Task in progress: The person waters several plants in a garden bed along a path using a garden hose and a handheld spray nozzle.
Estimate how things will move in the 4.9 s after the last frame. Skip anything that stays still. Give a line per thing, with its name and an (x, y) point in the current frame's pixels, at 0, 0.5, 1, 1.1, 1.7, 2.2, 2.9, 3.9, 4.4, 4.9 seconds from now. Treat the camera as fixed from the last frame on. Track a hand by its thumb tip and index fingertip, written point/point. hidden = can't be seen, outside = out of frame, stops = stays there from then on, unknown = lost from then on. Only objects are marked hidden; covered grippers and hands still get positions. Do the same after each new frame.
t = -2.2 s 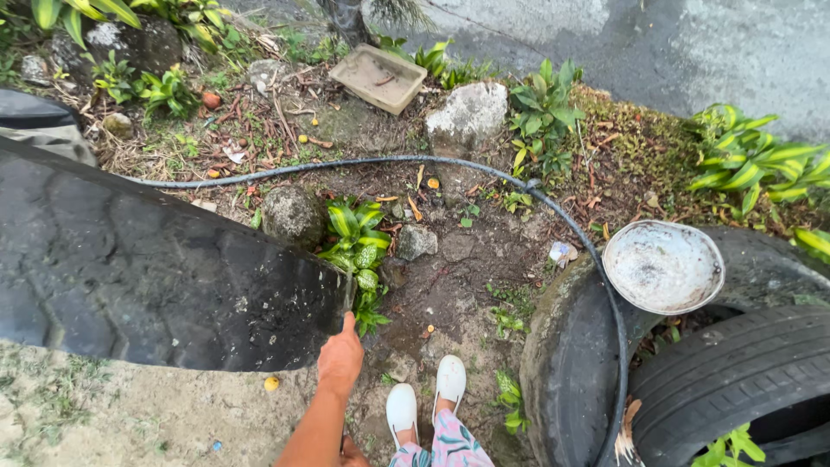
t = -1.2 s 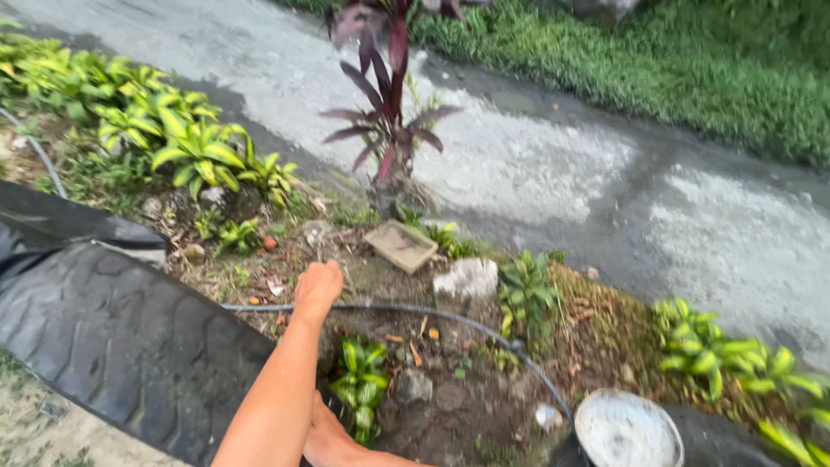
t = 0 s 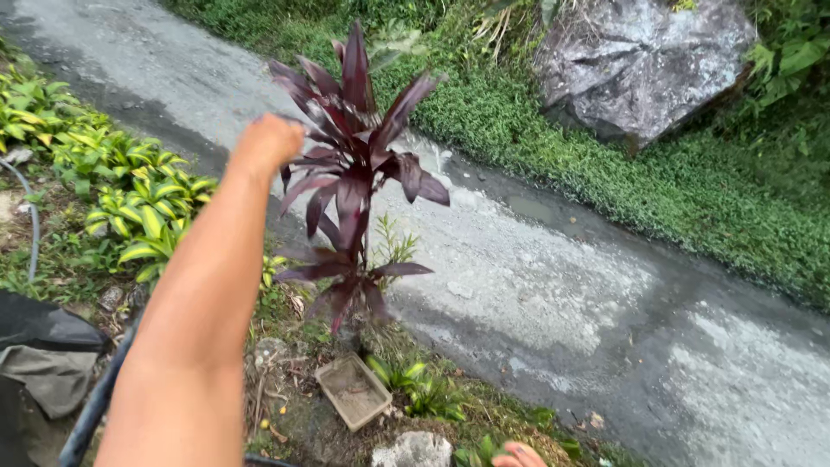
black garden hose: (285, 127) (269, 159) (267, 195) (255, 191) (228, 242) (198, 240) (215, 165) (219, 212) (232, 335) (246, 328)
left hand: (293, 129)/(279, 136) (281, 161)/(278, 175) (276, 187)/(269, 197) (261, 183)/(252, 197) (232, 237)/(226, 251) (206, 242)/(201, 256) (213, 160)/(211, 191) (218, 211)/(210, 240) (241, 338)/(233, 350) (248, 332)/(242, 346)
right hand: (507, 435)/(500, 433) (505, 390)/(496, 393) (403, 336)/(394, 347) (392, 344)/(383, 354) (401, 375)/(392, 387) (401, 387)/(391, 397) (405, 391)/(394, 401) (409, 396)/(398, 407) (405, 377)/(396, 389) (394, 372)/(385, 382)

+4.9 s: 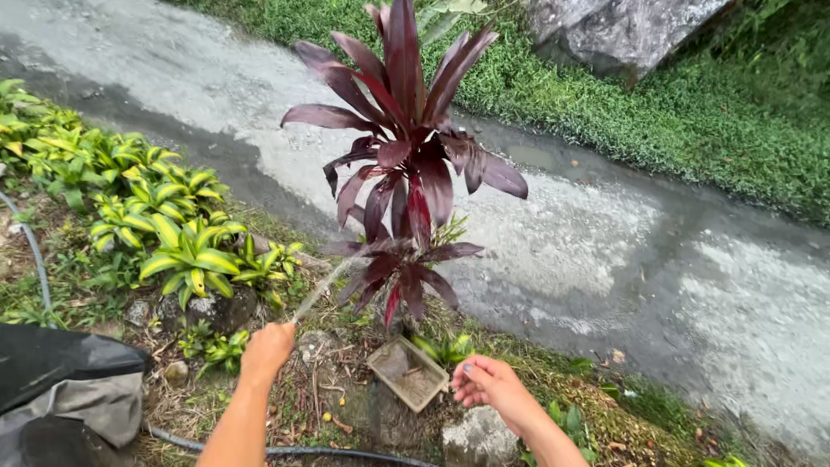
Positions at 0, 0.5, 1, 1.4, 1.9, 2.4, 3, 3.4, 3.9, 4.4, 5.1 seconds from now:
black garden hose: (288, 327) (309, 344) (335, 307) (297, 211) (338, 205) (382, 230) (392, 161) (320, 163) (297, 189) (277, 175) (275, 162)
left hand: (292, 331)/(287, 345) (305, 352)/(305, 354) (338, 316)/(332, 323) (287, 205)/(280, 220) (336, 205)/(332, 212) (383, 231)/(377, 241) (390, 174)/(389, 178) (326, 161)/(320, 173) (301, 182)/(293, 203) (279, 171)/(271, 194) (271, 160)/(267, 191)
right hand: (468, 369)/(459, 380) (455, 351)/(448, 366) (367, 246)/(370, 256) (432, 242)/(430, 246) (466, 214)/(458, 226) (443, 180)/(432, 193) (460, 83)/(450, 88) (527, 125)/(520, 128) (528, 237)/(519, 237) (509, 259)/(500, 260) (494, 278)/(484, 283)

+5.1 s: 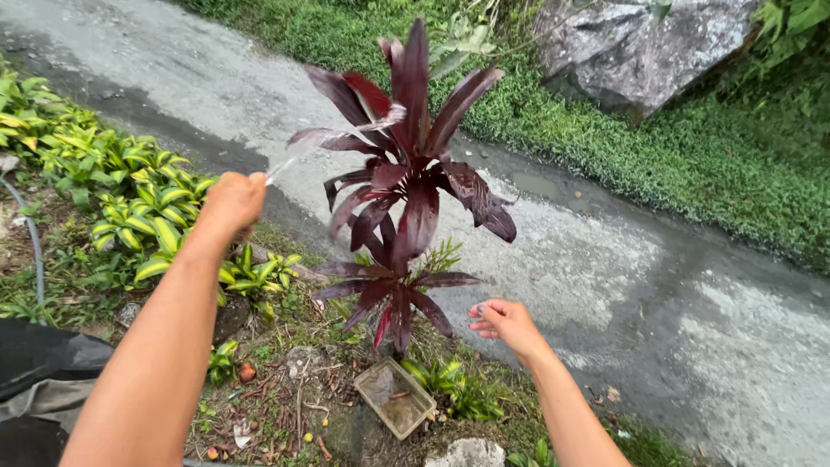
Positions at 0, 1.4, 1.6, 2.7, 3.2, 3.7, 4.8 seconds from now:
black garden hose: (262, 180) (284, 365) (294, 391) (293, 465) (311, 463) (342, 466) outside
left hand: (258, 178)/(253, 210) (278, 369)/(273, 375) (294, 398)/(286, 403) (293, 461)/outside (312, 458)/outside (340, 461)/outside outside
right hand: (484, 308)/(474, 313) (494, 344)/(484, 348) (508, 358)/(496, 362) (533, 401)/(522, 403) (527, 402)/(515, 406) (530, 412)/(521, 413) (548, 420)/(537, 420)

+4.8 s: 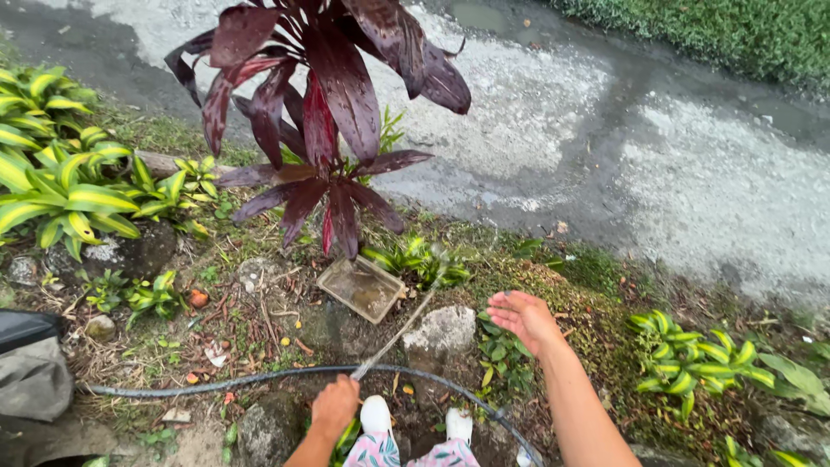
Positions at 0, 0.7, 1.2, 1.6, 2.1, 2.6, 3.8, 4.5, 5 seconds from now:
black garden hose: (353, 377) (349, 372) (357, 361) (352, 319) (340, 315) (380, 332) (403, 336) (433, 332) (434, 333)
dirty rectangular plastic tray: (361, 287) (361, 287) (361, 287) (361, 287) (349, 259) (434, 309) (535, 364) (559, 356) (589, 411)
left hand: (350, 376)/(341, 386) (350, 371)/(342, 379) (361, 365)/(353, 360) (348, 326)/(346, 326) (346, 320)/(338, 327) (384, 333)/(375, 337) (406, 338)/(397, 339) (436, 335)/(427, 334) (437, 338)/(429, 336)
right hand: (508, 295)/(497, 296) (507, 305)/(497, 307) (459, 372)/(454, 371) (430, 326)/(427, 311) (410, 293)/(409, 291) (514, 334)/(507, 331) (536, 395)/(533, 389) (527, 373)/(521, 365) (549, 424)/(541, 418)

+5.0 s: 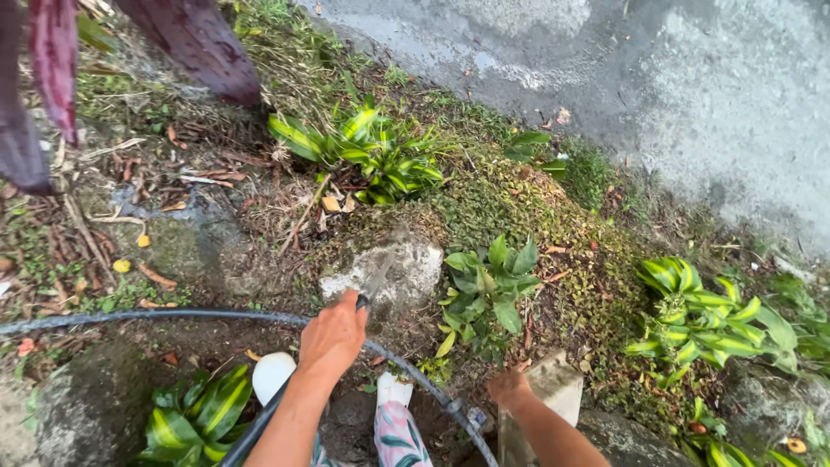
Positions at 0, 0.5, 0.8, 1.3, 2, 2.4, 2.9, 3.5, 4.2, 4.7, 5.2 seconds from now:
black garden hose: (359, 302) (348, 331) (338, 337) (331, 333) (317, 340) (307, 320) (304, 305) (253, 318) (189, 356) (222, 377) (220, 375)
dirty rectangular plastic tray: (545, 402) (489, 398) stops
left hand: (362, 312)/(351, 304) (351, 346)/(354, 308) (344, 354)/(353, 319) (336, 349)/(345, 321) (322, 354)/(330, 330) (322, 326)/(299, 329) (308, 301)/(287, 320) (250, 319)/(237, 336) (195, 361)/(193, 368) (234, 382)/(237, 374) (226, 398)/(235, 382)
right hand: (491, 393)/(484, 383) (370, 256)/(361, 254) (405, 257)/(394, 247) (505, 319)/(494, 307) (510, 334)/(498, 316) (513, 334)/(500, 317) (521, 334)/(507, 317) (535, 334)/(520, 320) (536, 317)/(517, 305) (472, 287)/(452, 279) (436, 295)/(424, 287)

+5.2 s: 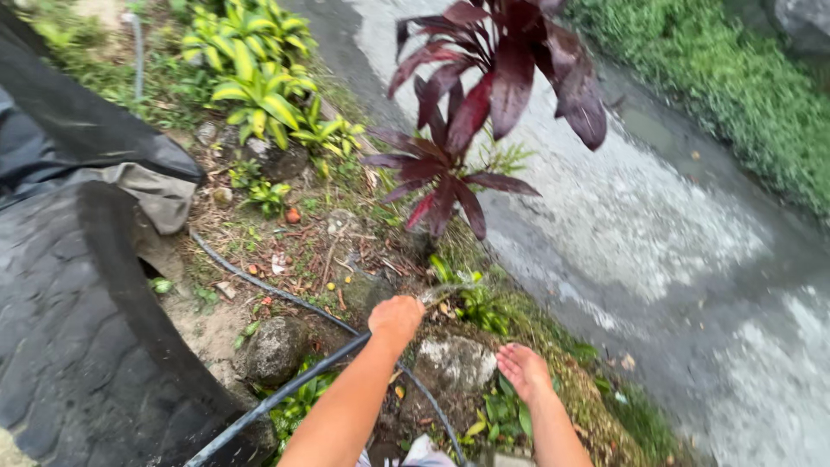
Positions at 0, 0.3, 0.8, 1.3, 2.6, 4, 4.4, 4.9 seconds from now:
black garden hose: (412, 305) (403, 313) (416, 318) (422, 293) (430, 324) (398, 291) (403, 301) (413, 314)
left hand: (412, 314)/(412, 315) (408, 318)/(403, 324) (426, 316)/(412, 328) (424, 290)/(420, 297) (430, 330)/(425, 333) (399, 293)/(390, 302) (404, 303)/(395, 308) (411, 314)/(404, 320)
right hand: (513, 345)/(506, 342) (518, 357)/(509, 355) (506, 353)/(500, 350) (403, 451)/(415, 338) (446, 407)/(455, 367) (457, 405)/(458, 390) stops

